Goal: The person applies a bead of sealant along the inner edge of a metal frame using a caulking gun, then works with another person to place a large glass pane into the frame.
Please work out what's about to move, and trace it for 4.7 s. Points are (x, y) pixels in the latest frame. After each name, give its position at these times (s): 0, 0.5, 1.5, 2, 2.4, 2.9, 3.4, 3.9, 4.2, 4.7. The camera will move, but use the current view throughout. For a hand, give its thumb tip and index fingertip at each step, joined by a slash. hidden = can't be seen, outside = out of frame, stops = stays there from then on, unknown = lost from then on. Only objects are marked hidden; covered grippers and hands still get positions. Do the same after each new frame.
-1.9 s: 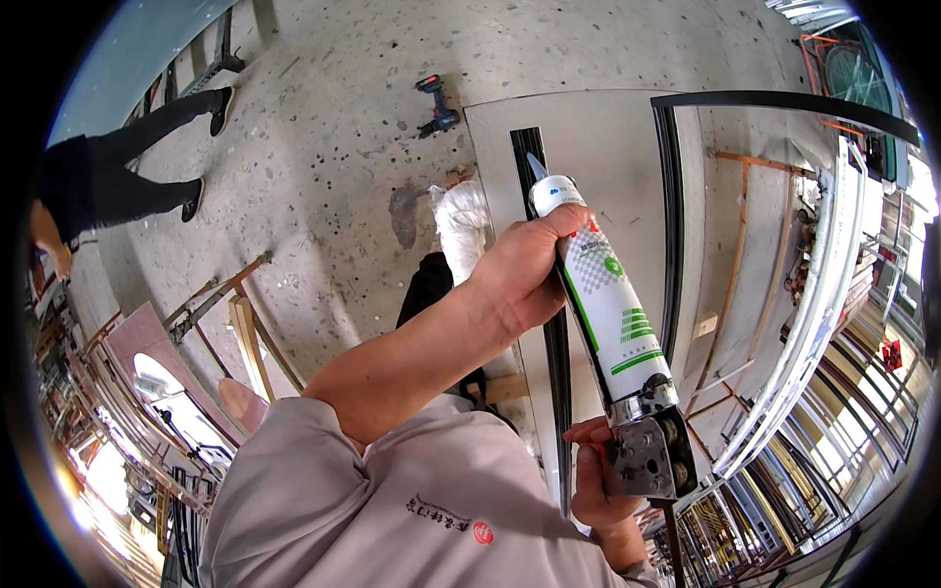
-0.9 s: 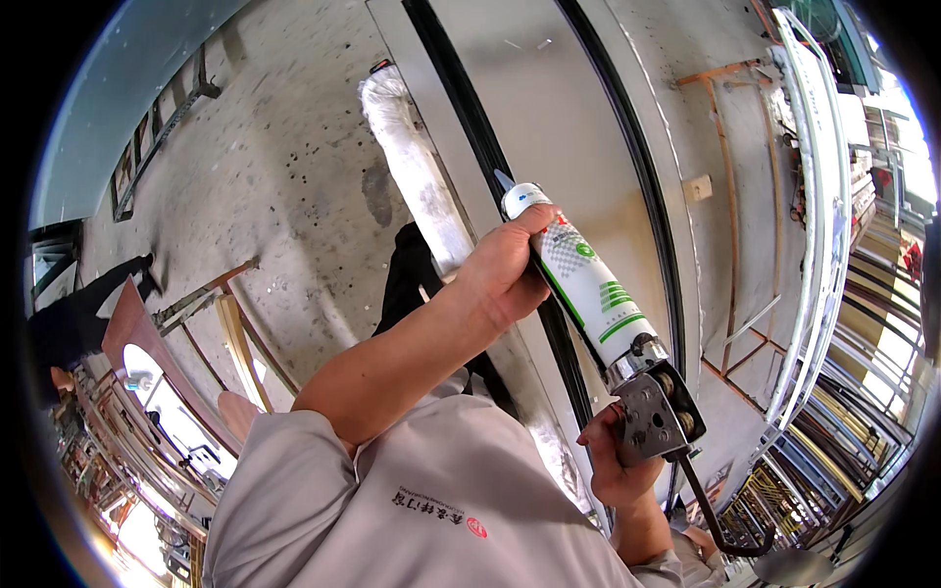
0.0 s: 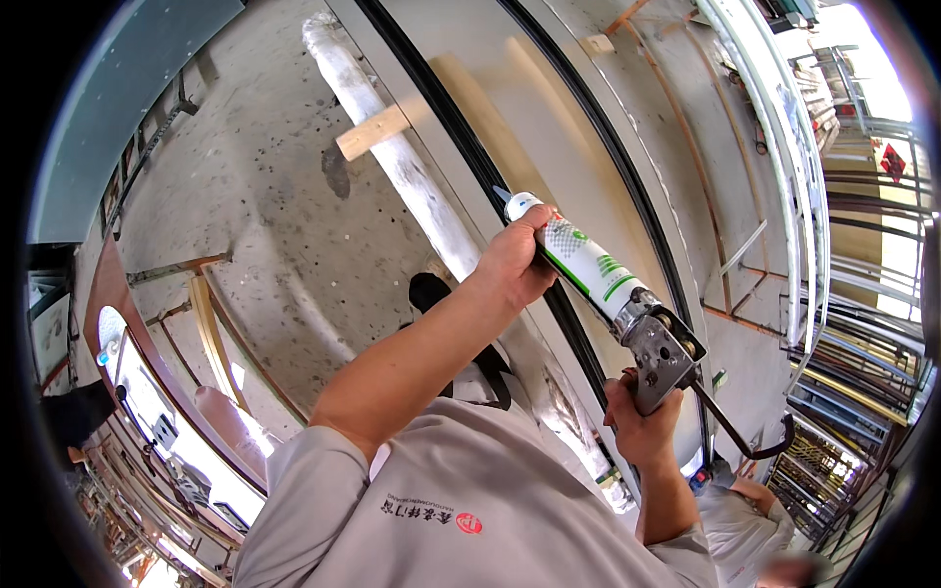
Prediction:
caulking gun with white and green sealant cartridge: (603, 279) (643, 387) (664, 470) (664, 478) (663, 476) (664, 478) (668, 496) (673, 512) (675, 521) (673, 532)
left hand: (543, 204)/(551, 213) (604, 320)/(608, 325) (644, 430)/(645, 430) (643, 436)/(645, 436) (642, 434)/(643, 433) (644, 441)/(646, 441) (652, 464)/(654, 463) (660, 484)/(660, 484) (665, 496)/(665, 495) (667, 508)/(665, 509)
right hand: (613, 383)/(619, 387) (638, 461)/(645, 467) (659, 511)/(661, 523) (658, 525)/(660, 516) (658, 521)/(660, 515) (660, 521)/(662, 519) (664, 533)/(667, 528) (665, 544)/(668, 540) (664, 549)/(669, 545) (663, 558)/(669, 555)

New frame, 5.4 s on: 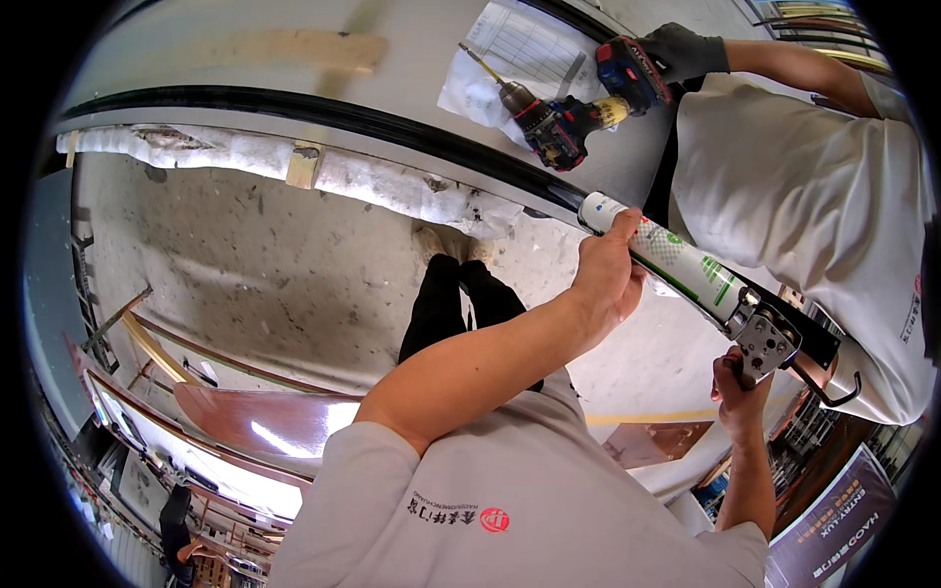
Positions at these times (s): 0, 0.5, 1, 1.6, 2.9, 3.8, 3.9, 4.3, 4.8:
caulking gun with white and green sealant cartridge: (704, 281) (761, 315) (692, 398) (708, 352) (710, 301) (673, 286) (673, 285) (644, 273) (620, 265)
left hand: (627, 210)/(633, 219) (688, 237)/(701, 260) (669, 291)/(664, 298) (686, 277)/(679, 277) (684, 256)/(680, 262) (638, 233)/(637, 243) (637, 232)/(634, 242) (610, 220)/(607, 232) (590, 213)/(586, 223)
right hand: (719, 364)/(732, 360) (764, 468)/(772, 387) (605, 519)/(680, 465) (660, 423)/(680, 392) (692, 340)/(689, 342) (619, 306)/(636, 318) (613, 303)/(632, 316) (547, 274)/(572, 309) (476, 263)/(526, 298)

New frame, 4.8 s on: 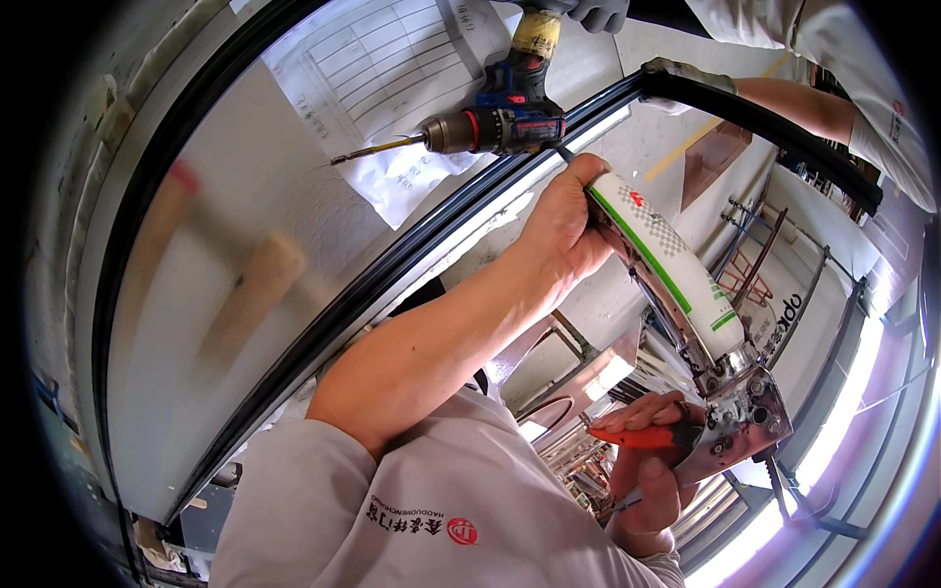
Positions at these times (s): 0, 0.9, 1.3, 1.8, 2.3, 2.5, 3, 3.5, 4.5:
caulking gun with white and green sealant cartridge: (694, 295) (748, 328) (655, 264) (633, 226) (622, 208) (622, 208) (692, 266) (773, 333) (819, 422)
left hand: (604, 162)/(606, 171) (613, 194)/(636, 201) (654, 147)/(675, 173) (626, 120)/(665, 150) (619, 110)/(661, 137) (621, 111)/(664, 141) (685, 139)/(718, 178) (777, 189)/(798, 234) (858, 272)/(862, 317)
right hand: (646, 461)/(663, 417) (754, 494)/(748, 402) (668, 413)/(696, 343) (667, 370)/(684, 290) (669, 341)/(679, 279) (673, 339)/(680, 288) (714, 409)/(736, 373) (756, 477)/(785, 450) (760, 542)/(794, 526)

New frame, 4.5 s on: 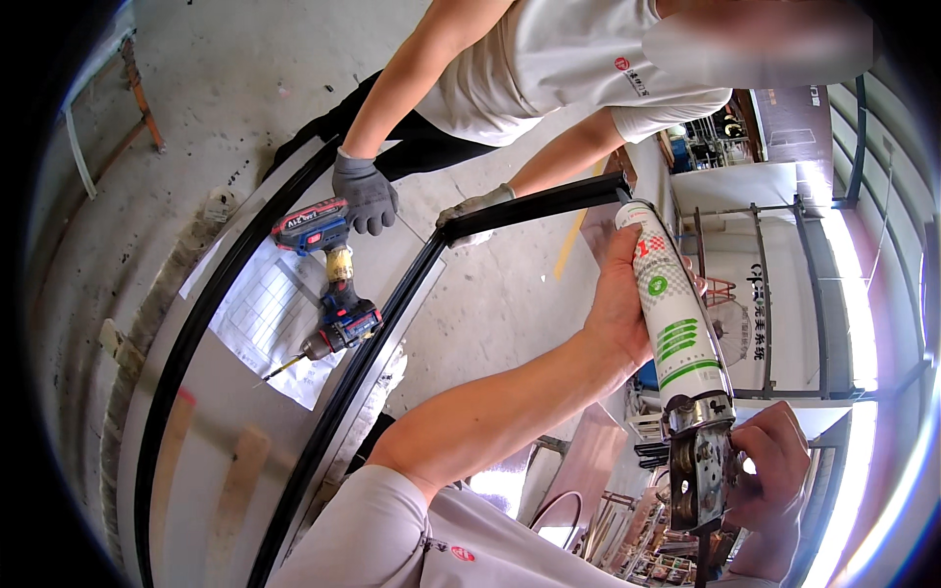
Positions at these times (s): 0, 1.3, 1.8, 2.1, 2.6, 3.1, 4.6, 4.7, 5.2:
caulking gun with white and green sealant cartridge: (681, 347) (700, 304) (676, 215) (670, 147) (622, 74) (585, 60) (543, 287) (555, 332) (586, 425)
left hand: (634, 222)/(671, 244) (704, 267)/(700, 272) (682, 187)/(681, 193) (681, 122)/(678, 127) (629, 54)/(625, 54) (578, 44)/(574, 43) (574, 331)/(559, 351) (583, 365)/(569, 387) (615, 389)/(603, 412)
right hand: (730, 471)/(739, 434) (695, 408)/(685, 385) (687, 295)/(677, 289) (683, 222)/(674, 217) (644, 127)/(631, 121) (601, 85)/(578, 75) (509, 208)/(510, 234) (516, 249)/(518, 278) (534, 410)/(547, 413)

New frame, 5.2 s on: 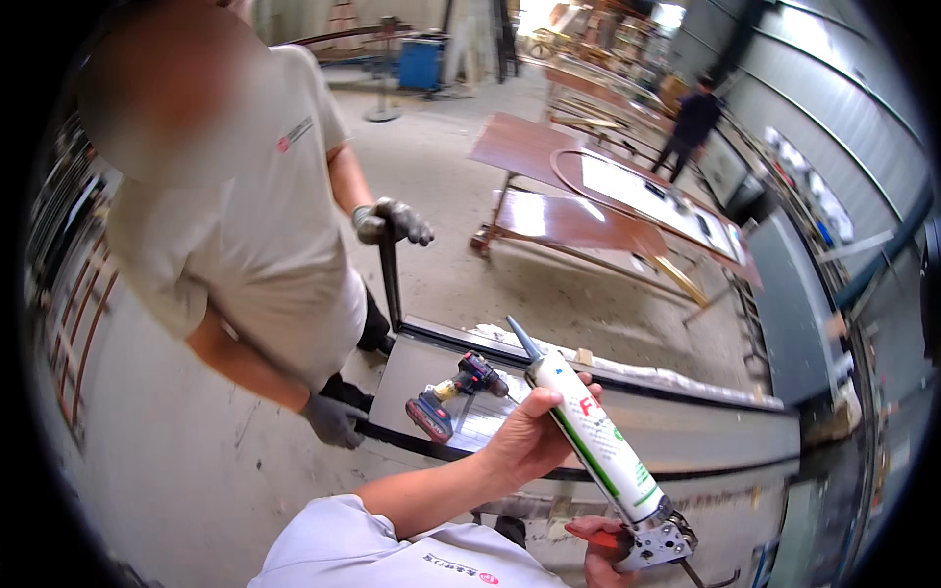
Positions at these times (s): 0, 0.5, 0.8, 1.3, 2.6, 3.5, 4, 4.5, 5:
caulking gun with white and green sealant cartridge: (617, 467) (584, 457) (532, 467) (473, 451) (463, 446) (544, 463) (586, 470) (629, 473) (669, 473)
left hand: (558, 399)/(587, 383) (505, 451)/(510, 439) (459, 453)/(467, 448) (406, 435)/(415, 430) (401, 428)/(412, 427) (484, 453)/(493, 448) (532, 461)/(541, 455) (580, 466)/(585, 461) (628, 468)/(633, 466)
right hand: (587, 554)/(591, 530) (631, 509)/(615, 488) (592, 512)/(568, 490) (540, 504)/(514, 487) (538, 485)/(520, 474) (609, 495)/(596, 492) (643, 495)/(628, 493) (675, 497)/(670, 497) (708, 495)/(705, 494)

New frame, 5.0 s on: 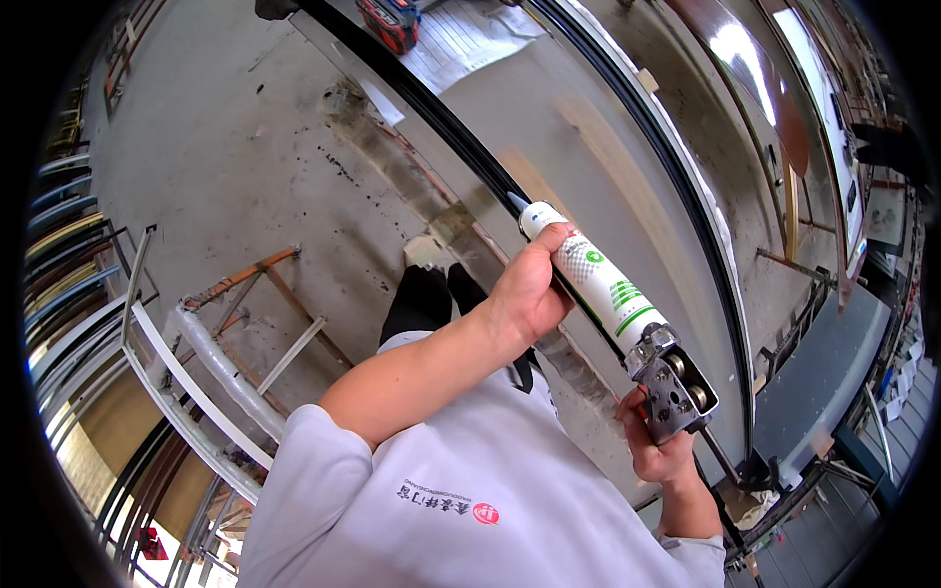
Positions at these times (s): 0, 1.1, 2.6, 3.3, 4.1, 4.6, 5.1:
caulking gun with white and green sealant cartridge: (615, 301) (694, 430) (716, 500) (715, 510) (720, 538) (705, 547) (707, 545)
left hand: (564, 222)/(575, 230) (673, 383)/(673, 382) (709, 475)/(710, 474) (711, 492)/(711, 493) (720, 516)/(718, 521) (708, 520)/(706, 523) (709, 518)/(706, 520)
right hand: (629, 416)/(627, 408) (685, 489)/(688, 490) (707, 525)/(707, 529) (707, 533)/(708, 534) (710, 573)/(717, 557) (694, 568)/(698, 560) (701, 563)/(701, 555)

